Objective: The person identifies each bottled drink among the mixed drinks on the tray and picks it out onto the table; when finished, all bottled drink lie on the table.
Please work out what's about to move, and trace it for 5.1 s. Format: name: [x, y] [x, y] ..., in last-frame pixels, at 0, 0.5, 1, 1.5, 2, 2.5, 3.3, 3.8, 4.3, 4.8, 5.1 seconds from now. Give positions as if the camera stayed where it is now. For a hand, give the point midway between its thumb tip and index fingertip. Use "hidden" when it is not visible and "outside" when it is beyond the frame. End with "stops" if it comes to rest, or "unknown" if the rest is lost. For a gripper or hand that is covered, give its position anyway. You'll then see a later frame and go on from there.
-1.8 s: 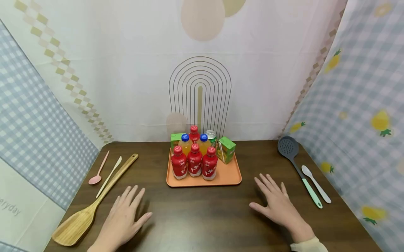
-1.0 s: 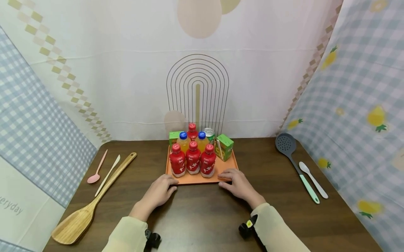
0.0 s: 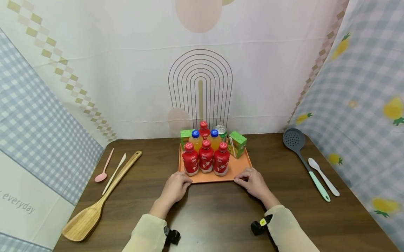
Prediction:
orange plastic tray: [215, 165] [227, 163] [234, 162] stops
red drink bottle: [191, 160] [203, 159] [210, 158] [210, 158] [210, 158] [210, 157] [210, 157] [209, 157] [194, 161] [169, 162] [161, 162]
red drink bottle: [206, 157] [218, 156] [225, 155] stops
orange soda bottle with blue cap: [196, 143] [208, 141] [215, 140] stops
left hand: [193, 183] [204, 181] [212, 179] [212, 178] [208, 155] [215, 142] [215, 143] [213, 142] [197, 145] [171, 145] [162, 145]
right hand: [236, 180] [247, 178] [253, 177] stops

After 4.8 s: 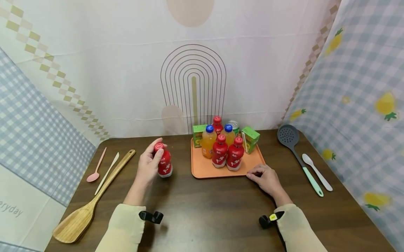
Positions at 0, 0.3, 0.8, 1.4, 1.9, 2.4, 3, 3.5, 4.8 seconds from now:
red drink bottle: [163, 161] [155, 161] stops
left hand: [165, 143] [155, 143] [152, 145] [150, 151] [150, 150] [150, 150] [150, 150] [150, 150] [138, 146]

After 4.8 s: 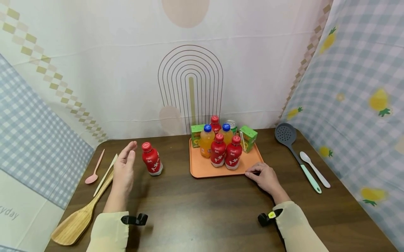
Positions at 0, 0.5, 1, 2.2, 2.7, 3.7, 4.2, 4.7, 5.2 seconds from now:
red drink bottle: [218, 152] [218, 152] [218, 152] [218, 152] [218, 152] [215, 153] [209, 156] [199, 156] [187, 156]
left hand: [136, 146] [149, 144] [191, 143] [223, 136] [223, 136] [219, 138] [212, 140] [201, 140] [190, 140]

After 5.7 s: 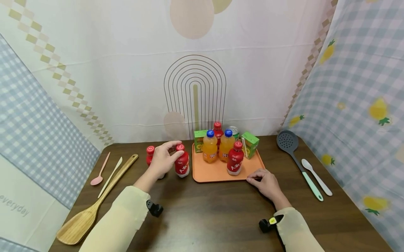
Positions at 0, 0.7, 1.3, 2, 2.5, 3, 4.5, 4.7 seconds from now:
left hand: [185, 147] [180, 148] [176, 148] [175, 147] [176, 147] [179, 144] [215, 129] [216, 128]

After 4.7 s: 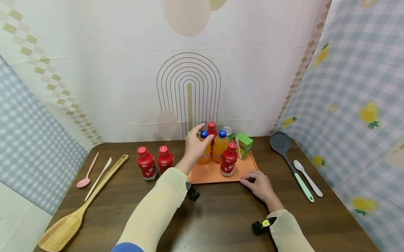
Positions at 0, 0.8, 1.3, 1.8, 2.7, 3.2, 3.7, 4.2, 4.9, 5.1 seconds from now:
orange soda bottle with blue cap: [205, 148] [203, 149] [203, 155] [203, 160] [202, 163] [203, 163] [203, 162] [200, 167] [175, 187] [168, 186]
left hand: [210, 129] [209, 133] [208, 139] [208, 144] [207, 147] [208, 146] [207, 145] [204, 151] [176, 170] [169, 169]

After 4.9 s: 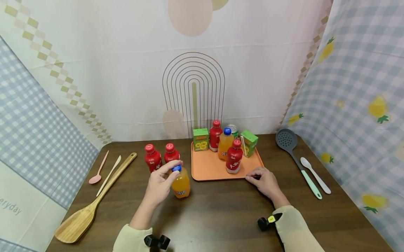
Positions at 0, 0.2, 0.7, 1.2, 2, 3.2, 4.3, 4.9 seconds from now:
orange soda bottle with blue cap: [181, 183] [174, 182] [159, 180] [152, 180] stops
left hand: [182, 166] [175, 166] [160, 164] [151, 164] [148, 163] [148, 163] [142, 159] [170, 161]

